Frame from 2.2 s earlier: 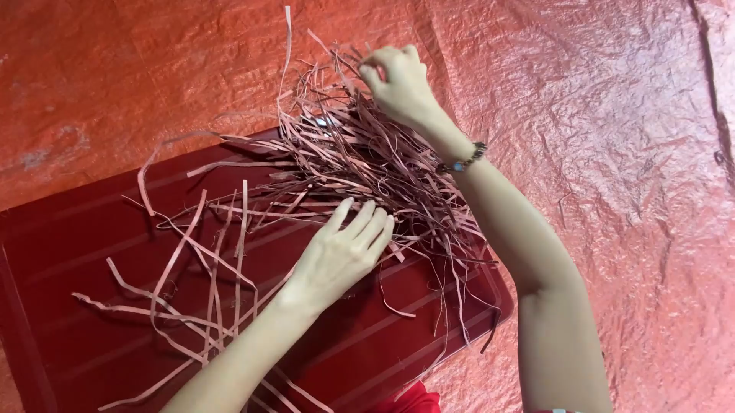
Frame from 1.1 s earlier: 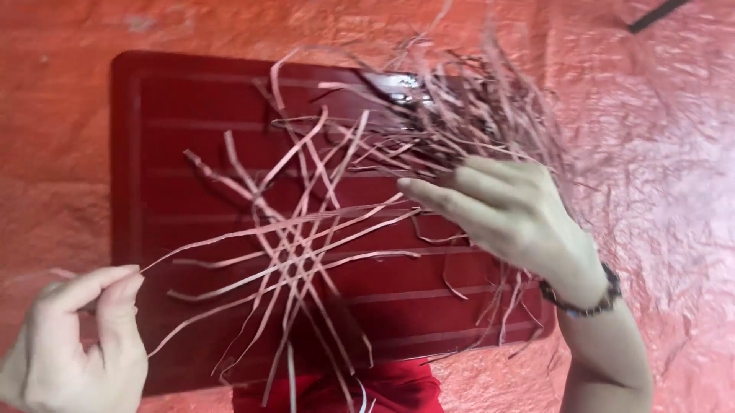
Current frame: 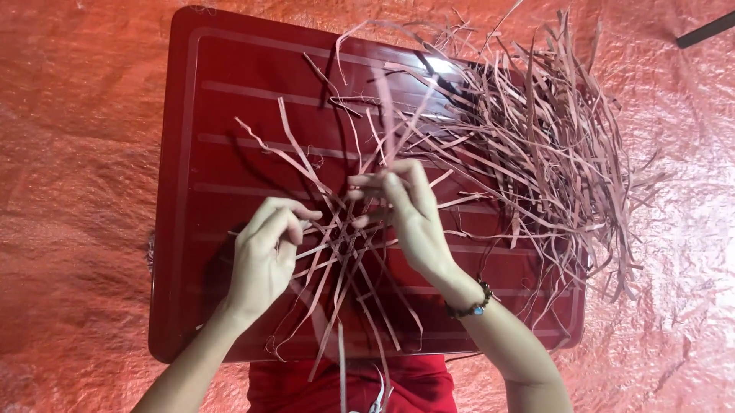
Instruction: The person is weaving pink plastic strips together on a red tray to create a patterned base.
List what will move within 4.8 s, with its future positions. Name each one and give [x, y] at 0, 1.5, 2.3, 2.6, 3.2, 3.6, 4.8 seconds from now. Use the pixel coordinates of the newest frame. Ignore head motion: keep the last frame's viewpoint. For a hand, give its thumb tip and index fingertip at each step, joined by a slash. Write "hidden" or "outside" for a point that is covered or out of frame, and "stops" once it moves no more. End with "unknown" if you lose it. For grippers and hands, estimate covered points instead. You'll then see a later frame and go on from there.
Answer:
woven pink strip lattice: [343, 241] [348, 258] [358, 268] [352, 275] [356, 271] [358, 268] [359, 264]
pink plastic strip: [388, 143] [449, 142] [435, 145] [418, 211] [491, 155] [342, 216] [331, 235]
left hand: [299, 223]/[293, 247] [335, 242]/[353, 236] [363, 254]/[383, 249] [365, 257]/[388, 226] [353, 251]/[387, 246] [369, 259]/[386, 254] [353, 262]/[339, 230]
right hand: [390, 174]/[376, 174] [443, 187]/[432, 182] [420, 197]/[440, 209] [415, 228]/[430, 237] [500, 188]/[465, 191] [406, 226]/[399, 225] [398, 236]/[389, 223]

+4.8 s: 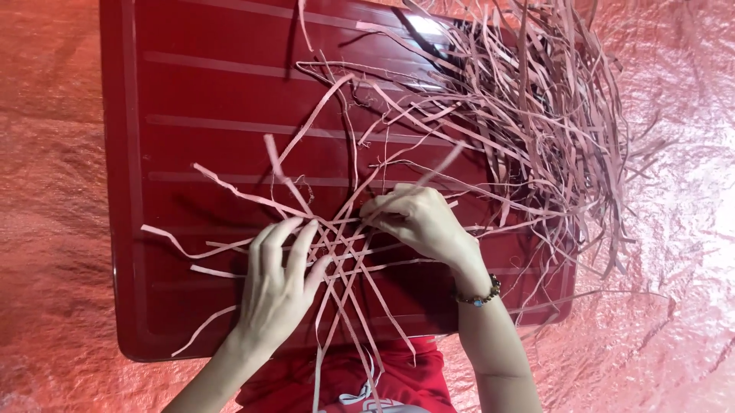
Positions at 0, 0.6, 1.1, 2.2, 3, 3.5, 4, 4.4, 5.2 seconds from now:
left hand: [329, 255]/[309, 223] [329, 255]/[327, 221] [331, 256]/[314, 227] [335, 257]/[312, 236] [317, 273]/[315, 241] [317, 273]/[314, 245] [303, 286]/[306, 255] [270, 261]/[278, 251] [328, 260]/[308, 226]
right hand: [375, 224]/[365, 212] [390, 221]/[390, 212] [355, 244]/[351, 217] [351, 242]/[344, 222] [358, 276]/[346, 230] [355, 274]/[351, 236] [347, 268]/[346, 242] [356, 270]/[355, 243] [350, 267]/[332, 223]

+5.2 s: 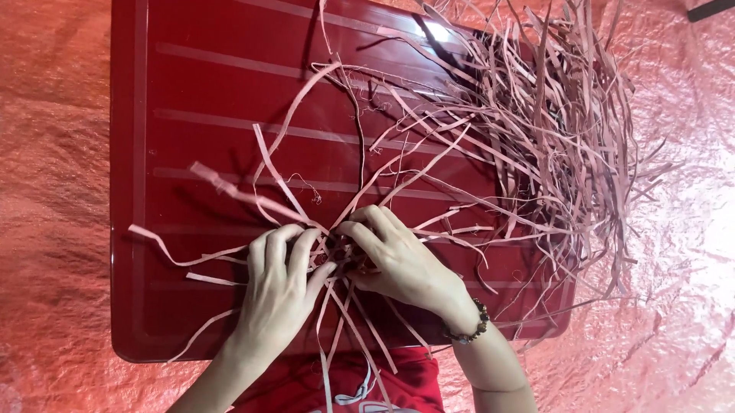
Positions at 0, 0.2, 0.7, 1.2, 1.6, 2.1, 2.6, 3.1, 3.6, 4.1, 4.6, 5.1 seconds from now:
left hand: [332, 265]/[314, 230] [330, 264]/[318, 231] [332, 267]/[325, 231] [332, 264]/[323, 236] [333, 264]/[323, 236] [329, 260]/[329, 229] [328, 265]/[347, 240] [327, 234]/[338, 215] [340, 228]/[357, 215] [329, 239]/[340, 239] [319, 244]/[359, 211] [325, 206]/[308, 182]
right hand: [354, 273]/[339, 228] [354, 272]/[337, 229] [348, 269]/[340, 225] [354, 269]/[342, 229] [351, 269]/[344, 231] [349, 266]/[345, 229] [344, 245]/[343, 231] [347, 235]/[344, 236] [351, 236]/[345, 239] [350, 229]/[346, 235] [350, 227]/[359, 231] [338, 239]/[341, 228]

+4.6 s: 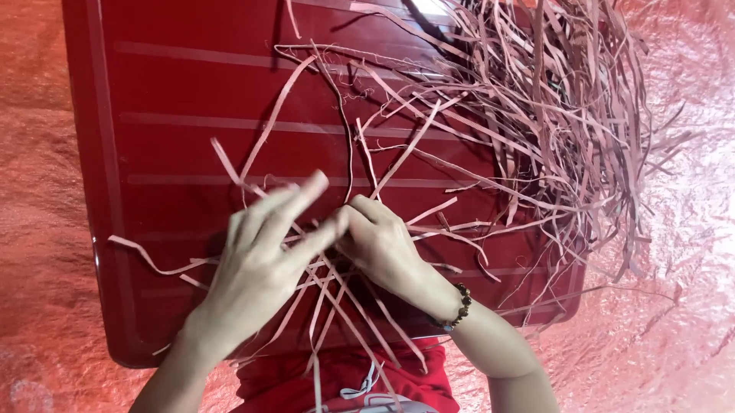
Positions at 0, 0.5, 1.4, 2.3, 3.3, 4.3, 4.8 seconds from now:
woven pink strip lattice: [324, 262] [318, 262] [322, 257] [326, 257] [331, 246] [331, 242] [322, 241]
left hand: [304, 243]/[340, 209] [307, 204]/[283, 181] [320, 289]/[304, 233] [316, 281]/[309, 244] [291, 276]/[312, 263] [307, 265]/[301, 238] [313, 258]/[302, 217]
right hand: [337, 223]/[347, 228] [324, 237]/[326, 226] [342, 270]/[331, 231] [360, 244]/[346, 235] [378, 220]/[383, 219] [378, 214]/[383, 213] [337, 264]/[330, 213]

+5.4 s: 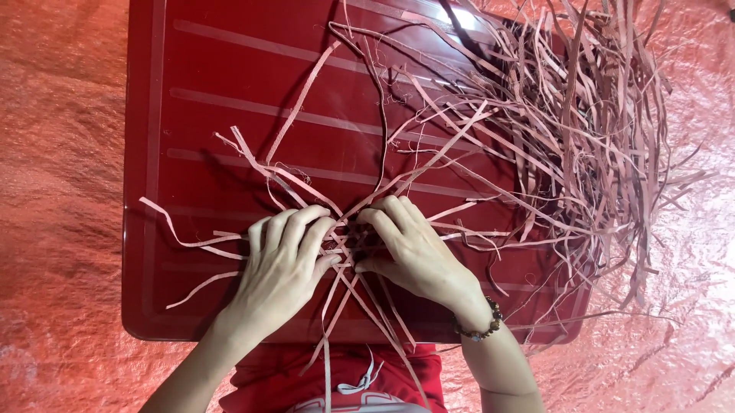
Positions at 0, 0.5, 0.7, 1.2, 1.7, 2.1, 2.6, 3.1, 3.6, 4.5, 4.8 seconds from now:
woven pink strip lattice: [347, 243] [348, 244] [349, 244] [346, 244] [344, 245] [343, 249] [321, 293] [337, 272] [328, 257] [336, 250] [335, 249]
left hand: [335, 257]/[332, 220] [335, 258]/[333, 225] [336, 259]/[333, 227] [335, 257]/[333, 227] [335, 257]/[331, 229] [314, 255]/[322, 226] [277, 300]/[274, 286] [293, 298]/[292, 276] [331, 293]/[319, 268] [303, 272]/[329, 249] [309, 271]/[328, 246]
right hand: [362, 269]/[358, 220] [362, 274]/[358, 220] [360, 273]/[359, 222] [357, 274]/[359, 225] [353, 271]/[359, 225] [379, 259]/[377, 226] [470, 216]/[474, 213] [576, 214]/[581, 205] [589, 284]/[581, 276] [357, 268]/[356, 236] [364, 272]/[354, 236]

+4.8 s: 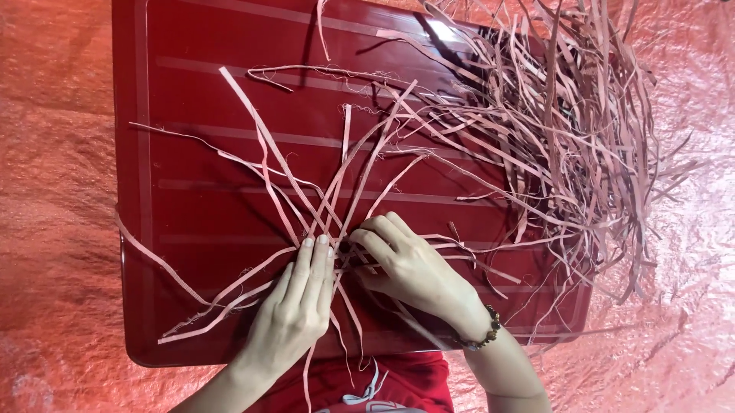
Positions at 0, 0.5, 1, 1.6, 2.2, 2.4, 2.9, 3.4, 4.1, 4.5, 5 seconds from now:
woven pink strip lattice: [336, 251] [338, 253] [342, 255] [341, 253] [350, 257] [358, 262] [347, 260] stops
pink plastic strip: hidden hidden hidden [501, 162] [442, 192] [499, 263] [343, 266] [331, 262] [291, 267] [294, 239] [549, 165]
left hand: [312, 275]/[329, 249] [311, 269]/[331, 253] [324, 279]/[337, 257] [333, 277]/[346, 255] [340, 280]/[353, 260] [363, 299]/[353, 254] [232, 280]/[246, 255] [206, 271]/[231, 250] [94, 311]/[124, 272] [99, 272]/[139, 267] [145, 308]/[124, 235]
right hand: [367, 272]/[354, 238] [370, 270]/[356, 237] [369, 270]/[365, 244] [515, 173]/[504, 173] [460, 200]/[458, 195] [402, 284]/[397, 278] [413, 254]/[422, 261] [415, 248]/[431, 248] [435, 243]/[452, 244] [466, 220]/[480, 226] [562, 196]/[556, 184]

